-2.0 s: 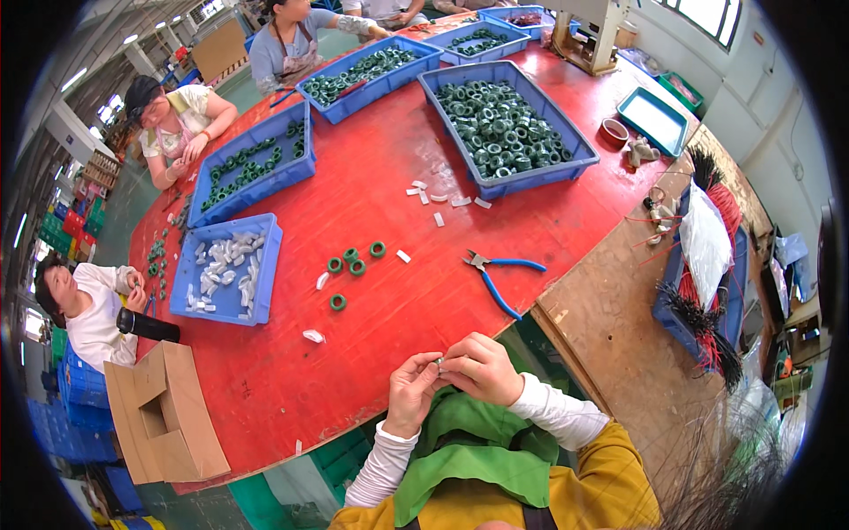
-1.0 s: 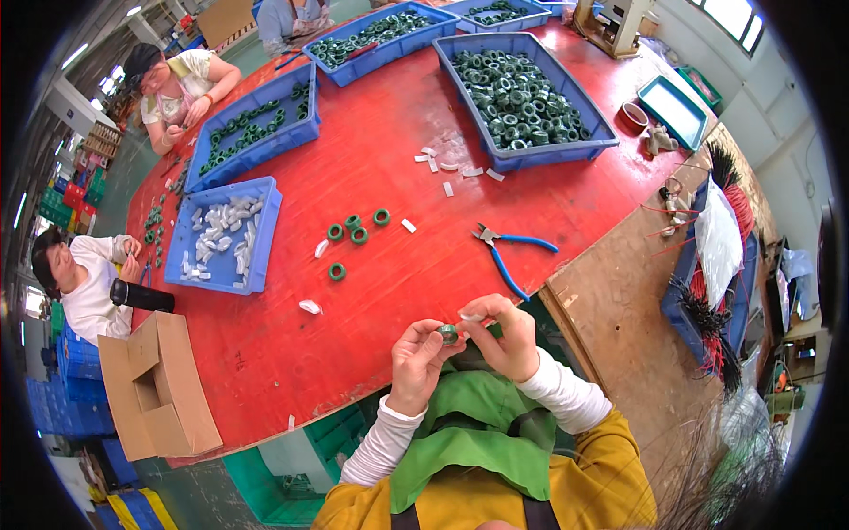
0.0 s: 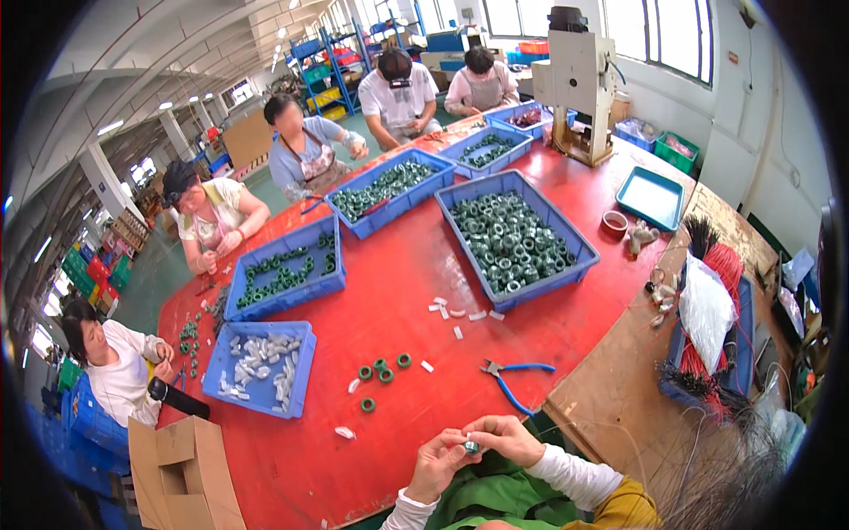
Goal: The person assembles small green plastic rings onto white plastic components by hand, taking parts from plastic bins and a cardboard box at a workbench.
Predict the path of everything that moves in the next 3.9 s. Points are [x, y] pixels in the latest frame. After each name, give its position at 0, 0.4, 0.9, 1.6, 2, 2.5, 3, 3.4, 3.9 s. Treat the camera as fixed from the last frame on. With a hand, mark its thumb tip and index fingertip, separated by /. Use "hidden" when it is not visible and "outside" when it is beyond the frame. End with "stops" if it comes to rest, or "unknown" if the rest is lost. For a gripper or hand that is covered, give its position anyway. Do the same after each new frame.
green ring: [471, 448] [464, 425] [473, 403] [486, 397] [475, 392] [448, 397] [458, 404] [462, 411] [460, 417]
small white plastic strip: [467, 440] [466, 431] [473, 409] hidden hidden [444, 405] [470, 390] [464, 387] [460, 394]
left hand: [461, 447]/[467, 441] [453, 424]/[459, 418] [465, 402]/[471, 394] [481, 391]/[485, 387] [467, 389]/[473, 384] [437, 400]/[439, 393] [449, 406]/[451, 397] [452, 411]/[458, 403] [455, 417]/[463, 407]
right hand: [474, 435]/[466, 433] [473, 424]/[463, 411] [483, 397]/[481, 387] [487, 391]/[483, 384] [493, 393]/[483, 393] [460, 420]/[460, 411] [477, 384]/[483, 381] [467, 387]/[474, 384] [464, 399]/[469, 391]

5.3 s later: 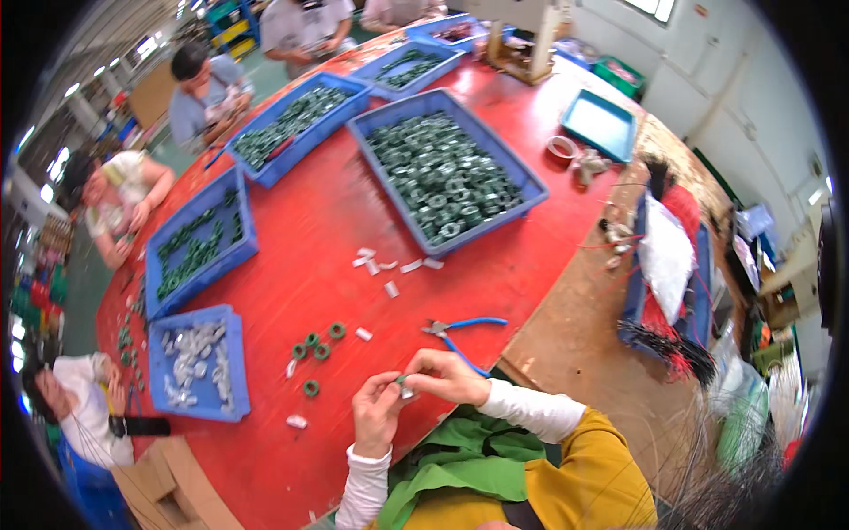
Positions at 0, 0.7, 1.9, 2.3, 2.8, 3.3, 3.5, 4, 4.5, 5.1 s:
small white plastic strip: [406, 392] [408, 379] [409, 361] [409, 362] [412, 367] [409, 386] [408, 389] [408, 386] [422, 370] [409, 365]
right hand: [412, 381]/[412, 377] [413, 384]/[417, 375] [414, 365]/[417, 358] [413, 365]/[410, 356] [419, 364]/[412, 361] [421, 380]/[410, 375] [422, 380]/[416, 377] [423, 395]/[420, 390] [425, 372]/[430, 365] [411, 369]/[416, 362]

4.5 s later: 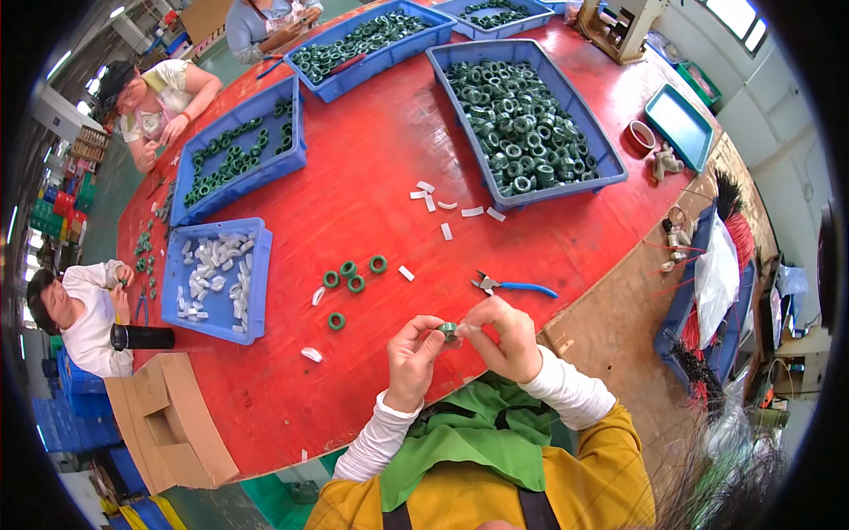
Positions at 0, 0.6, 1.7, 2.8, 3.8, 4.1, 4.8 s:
small white plastic strip: [467, 327] [451, 318] [442, 343] [462, 312] [447, 348] [447, 347] [463, 333]
right hand: [469, 330]/[477, 324] [452, 323]/[459, 316] [456, 344]/[455, 327] [465, 318]/[477, 311] [462, 332]/[464, 315] [460, 353]/[455, 341] [467, 336]/[475, 328]

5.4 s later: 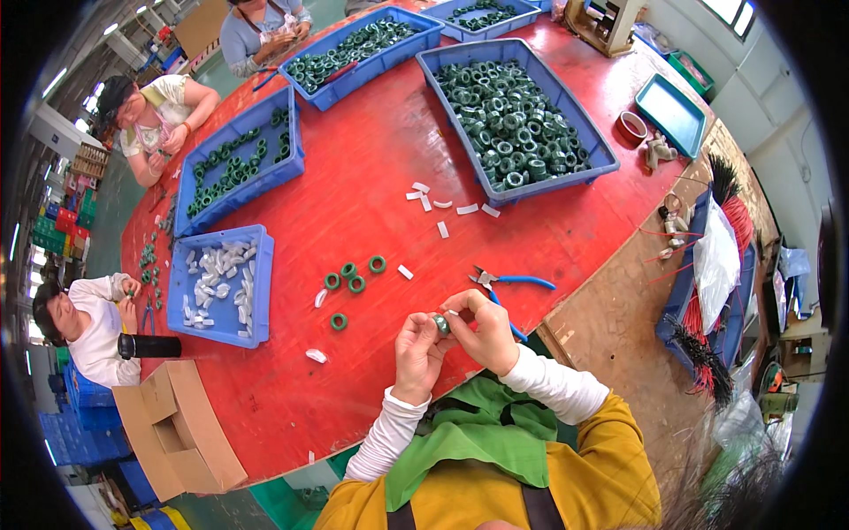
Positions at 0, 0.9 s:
green ring: [442, 325] [407, 320]
small white plastic strip: [448, 314] [430, 318]
left hand: [426, 322]/[435, 316] [411, 324]/[416, 318]

